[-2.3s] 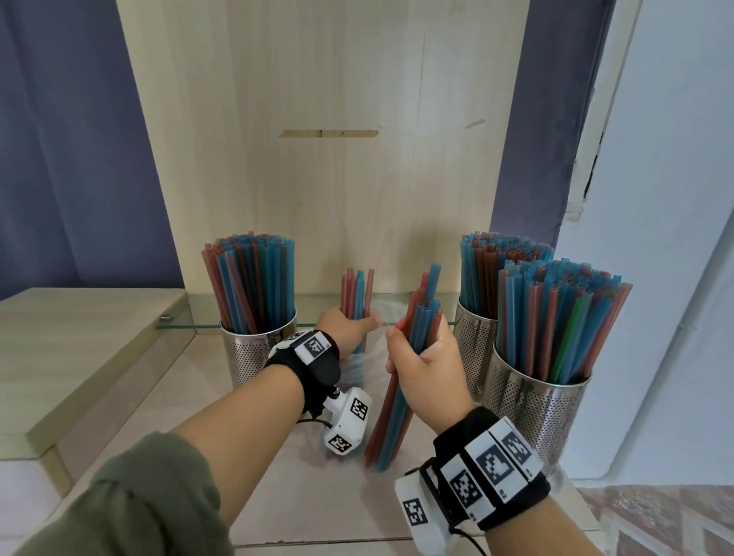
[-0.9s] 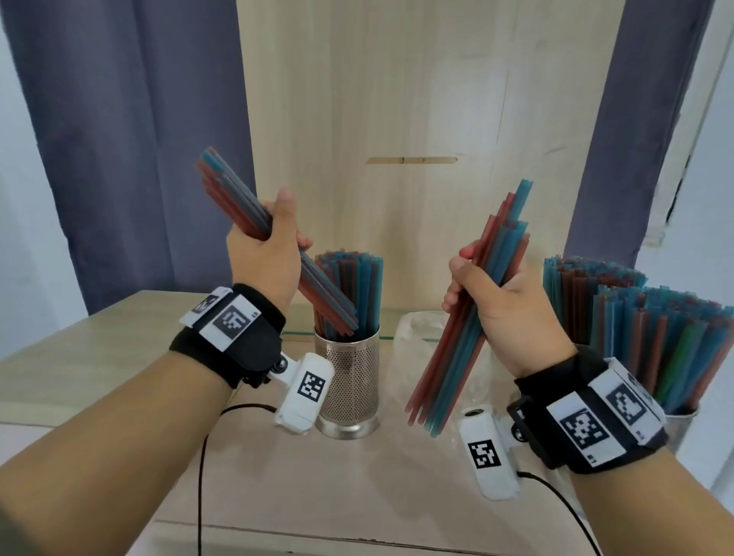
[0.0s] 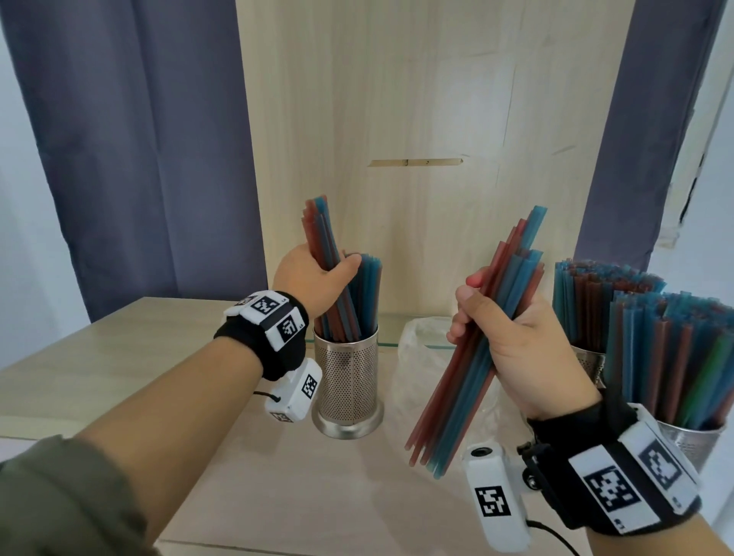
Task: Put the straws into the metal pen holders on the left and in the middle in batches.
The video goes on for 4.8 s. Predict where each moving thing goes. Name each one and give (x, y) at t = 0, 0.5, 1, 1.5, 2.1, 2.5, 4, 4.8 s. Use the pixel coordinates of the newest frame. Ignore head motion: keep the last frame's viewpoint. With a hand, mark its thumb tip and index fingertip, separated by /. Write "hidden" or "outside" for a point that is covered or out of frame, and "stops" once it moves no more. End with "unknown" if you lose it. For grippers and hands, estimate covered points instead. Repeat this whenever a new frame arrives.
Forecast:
small bunch of red and blue straws: (331, 275) (333, 276) (339, 282) (348, 285) (348, 303) hidden hidden hidden
large bunch of red and blue straws: (478, 344) (484, 357) (480, 371) (474, 382) (468, 388) (467, 383) (443, 257) (433, 284)
perforated metal pen holder: (346, 383) (346, 383) (346, 383) (346, 383) (346, 383) (341, 379) (364, 418) (366, 419)
left hand: (357, 250)/(340, 258) (361, 262)/(353, 255) (367, 299)/(324, 201) (366, 297)/(348, 195) (365, 312)/(361, 242) (356, 349)/(315, 272) (374, 399)/(347, 325) (381, 400)/(346, 325)
right hand: (463, 284)/(467, 286) (468, 297)/(471, 297) (458, 312)/(461, 311) (453, 324)/(458, 322) (453, 329)/(453, 325) (456, 320)/(458, 318) (441, 209)/(453, 216) (419, 253)/(421, 255)

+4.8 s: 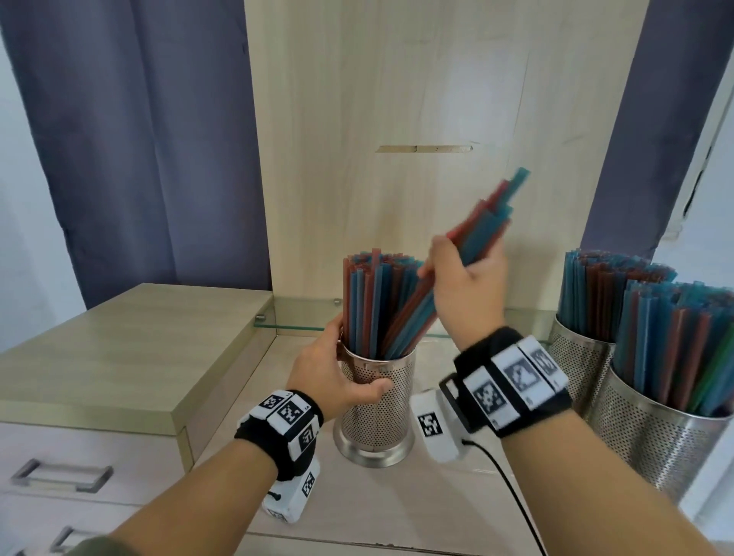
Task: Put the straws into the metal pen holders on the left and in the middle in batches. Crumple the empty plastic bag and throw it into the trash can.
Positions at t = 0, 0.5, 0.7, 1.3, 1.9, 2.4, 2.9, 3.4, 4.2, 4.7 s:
large bunch of red and blue straws: (448, 271) (460, 282) (459, 283) (415, 264) (403, 278) (398, 283) (391, 298) (392, 321) hidden hidden
perforated metal pen holder: (376, 406) (379, 408) (380, 410) (378, 411) (372, 414) (373, 411) (372, 409) (374, 410) (376, 403) (362, 387)
clear plastic bag: (441, 361) (441, 361) (441, 361) (441, 361) (441, 361) (441, 361) (441, 361) (441, 361) (441, 361) (452, 420)
left hand: (392, 388)/(355, 312) (391, 388)/(353, 312) (390, 386)/(352, 313) (388, 382)/(351, 309) (389, 382)/(352, 309) (389, 383)/(352, 308) (388, 383)/(352, 310) (388, 382)/(353, 309) (384, 377)/(345, 311) (403, 405)/(346, 307)
right hand: (435, 238)/(436, 241) (449, 251)/(453, 253) (449, 249)/(451, 253) (393, 233)/(403, 232) (371, 251)/(391, 243) (380, 270)/(397, 195) (382, 264)/(378, 199) (381, 304)/(365, 237) (439, 437)/(448, 339) (455, 464)/(452, 437)

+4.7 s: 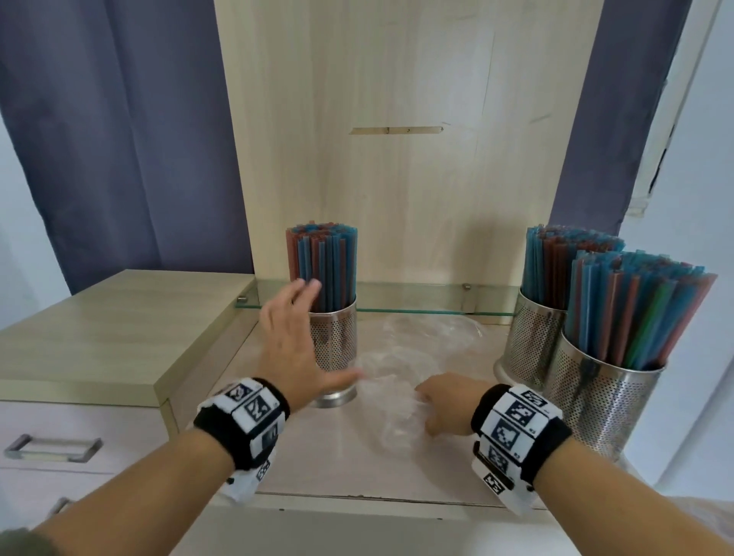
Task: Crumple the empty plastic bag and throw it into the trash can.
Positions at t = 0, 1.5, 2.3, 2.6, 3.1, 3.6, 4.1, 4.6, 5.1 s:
perforated metal pen holder: (330, 353) (330, 353) (323, 340) (388, 336) (407, 339) stops
perforated metal pen holder with a green straw: (598, 401) (598, 401) (598, 401) (598, 401) (598, 401) (529, 417) (468, 348) (468, 340) (468, 340)
clear plastic bag: (411, 381) (343, 400) (281, 420) (317, 409) (403, 413) (509, 445) (470, 413) (643, 467) outside
left hand: (370, 371)/(317, 283) (382, 446)/(375, 351) (313, 440)/(318, 389) (332, 446)/(335, 385) (373, 455)/(372, 378) (420, 465)/(415, 381) (401, 462)/(391, 371) (484, 511)/(485, 396) (710, 494)/outside
right hand: (423, 425)/(422, 402) (411, 406)/(384, 362) (307, 335)/(346, 286) (370, 325)/(412, 287) (536, 329)/(604, 271) (506, 371)/(543, 330) (448, 325)/(492, 292) (480, 509)/(489, 347) (629, 512)/(602, 448)

